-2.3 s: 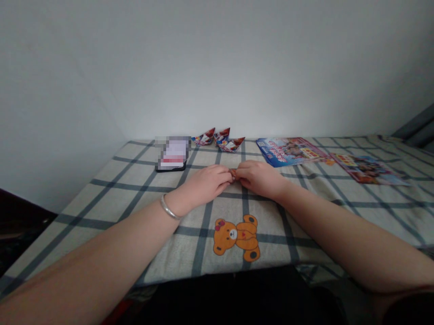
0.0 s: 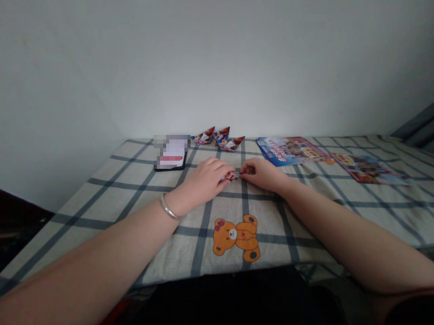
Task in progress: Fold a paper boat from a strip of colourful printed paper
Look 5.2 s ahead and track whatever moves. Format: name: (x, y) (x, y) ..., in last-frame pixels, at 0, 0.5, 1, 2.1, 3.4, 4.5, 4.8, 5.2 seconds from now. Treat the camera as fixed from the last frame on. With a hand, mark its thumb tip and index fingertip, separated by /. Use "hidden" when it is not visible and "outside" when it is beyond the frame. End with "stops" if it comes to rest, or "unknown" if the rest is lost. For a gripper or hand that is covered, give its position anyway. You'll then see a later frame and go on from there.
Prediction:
colourful printed folded paper: (233, 174) (231, 172) (228, 171) (227, 171) (228, 173) (223, 174) stops
left hand: (230, 181)/(234, 174) (228, 175)/(223, 179) (225, 168)/(221, 177) (219, 178)/(228, 176) (222, 184)/(228, 177) (213, 184)/(206, 188) (213, 180)/(205, 184) (215, 178)/(219, 171)
right hand: (243, 176)/(241, 176) (241, 176)/(239, 177) (237, 171)/(243, 176) (238, 173)/(231, 176) (243, 175)/(243, 178) (240, 177)/(236, 179) (239, 178)/(237, 178) (237, 177)/(236, 175)

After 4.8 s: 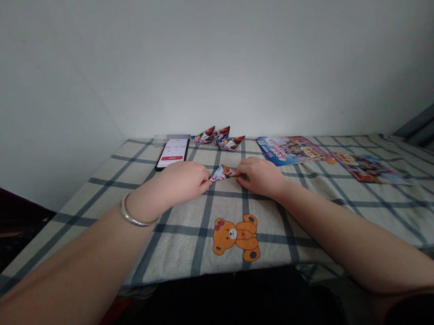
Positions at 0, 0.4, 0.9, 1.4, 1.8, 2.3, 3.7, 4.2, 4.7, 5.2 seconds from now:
colourful printed folded paper: (222, 173) (223, 173) (225, 174) (226, 175) (225, 174) (223, 169) (229, 173) (230, 177) (230, 180) (230, 180)
left hand: (213, 180)/(205, 184) (216, 177)/(219, 170) (214, 178)/(225, 169) (222, 179)/(227, 168) (223, 180)/(229, 173) (227, 170)/(228, 166) (225, 175)/(229, 165) (227, 178)/(235, 171) (224, 185)/(235, 181) (225, 187)/(233, 186)

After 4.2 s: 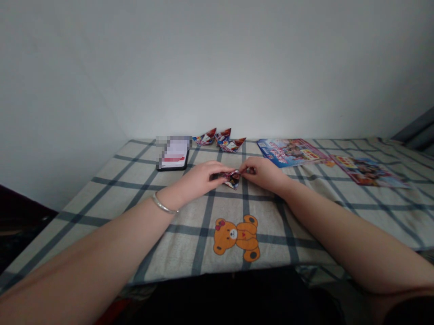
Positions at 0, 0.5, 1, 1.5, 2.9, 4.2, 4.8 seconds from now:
left hand: (227, 179)/(235, 172) (224, 186)/(235, 182) (226, 188)/(233, 187) (226, 179)/(228, 166) (230, 178)/(232, 174) (227, 176)/(217, 182) (230, 179)/(225, 182)
right hand: (243, 174)/(239, 174) (243, 175)/(238, 177) (235, 183)/(234, 176) (234, 184)/(233, 175) (233, 181)/(234, 180) (234, 179)/(236, 178) (233, 180)/(234, 182)

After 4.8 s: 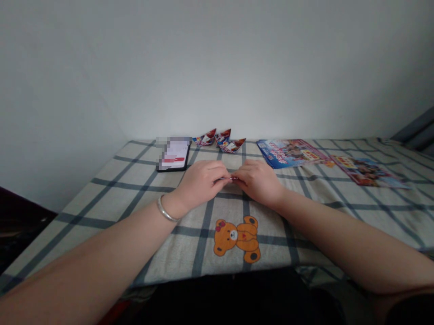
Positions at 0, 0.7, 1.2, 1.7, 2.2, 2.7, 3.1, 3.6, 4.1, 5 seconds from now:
colourful printed folded paper: (233, 177) (232, 176) (232, 172) (233, 174) (230, 171) (229, 168) stops
left hand: (230, 180)/(225, 182) (232, 178)/(226, 179) (227, 177)/(220, 181) (225, 172)/(224, 174) (224, 175)/(224, 176) (228, 173)/(229, 162) (229, 175)/(230, 163) (228, 175)/(230, 155) (223, 173)/(228, 153) (225, 176)/(226, 155)
right hand: (233, 180)/(234, 182) (232, 179)/(236, 181) (235, 176)/(236, 177) (232, 180)/(231, 179) (232, 176)/(234, 174) (233, 176)/(236, 172) (231, 179)/(235, 175) (232, 179)/(235, 176) (235, 178)/(237, 172) (233, 177)/(238, 167)

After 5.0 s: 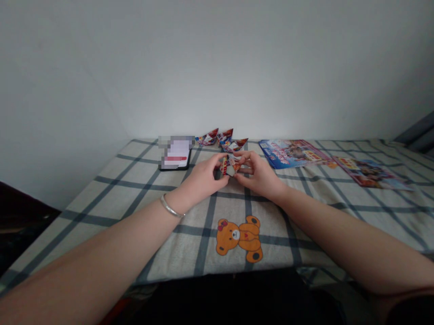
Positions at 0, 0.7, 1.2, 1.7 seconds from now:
left hand: (227, 176)/(228, 155) (218, 167)/(226, 154) (211, 162)/(224, 155) (213, 162)/(225, 156)
right hand: (235, 176)/(240, 166) (243, 164)/(242, 158) (249, 158)/(244, 158) (249, 158)/(244, 163)

